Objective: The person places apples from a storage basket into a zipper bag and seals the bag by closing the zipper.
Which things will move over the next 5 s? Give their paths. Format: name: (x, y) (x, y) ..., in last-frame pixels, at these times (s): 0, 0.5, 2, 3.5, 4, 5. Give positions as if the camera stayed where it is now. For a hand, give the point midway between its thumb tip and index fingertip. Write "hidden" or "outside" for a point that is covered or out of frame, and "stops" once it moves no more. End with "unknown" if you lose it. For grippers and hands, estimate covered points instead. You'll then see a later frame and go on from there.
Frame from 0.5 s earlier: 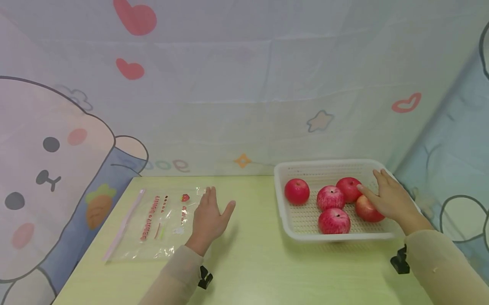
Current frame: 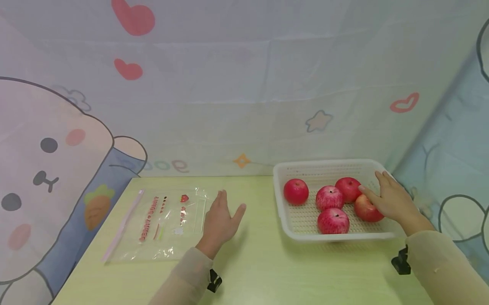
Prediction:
left hand: (233, 194) (241, 195) (260, 200) (275, 205) (279, 207) (281, 211)

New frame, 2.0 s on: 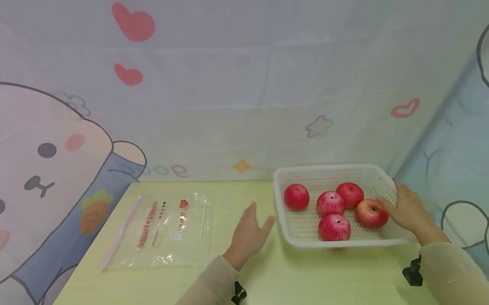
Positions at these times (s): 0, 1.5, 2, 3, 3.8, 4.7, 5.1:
left hand: (260, 205) (275, 210) (280, 212) stops
right hand: (376, 186) (394, 193) stops

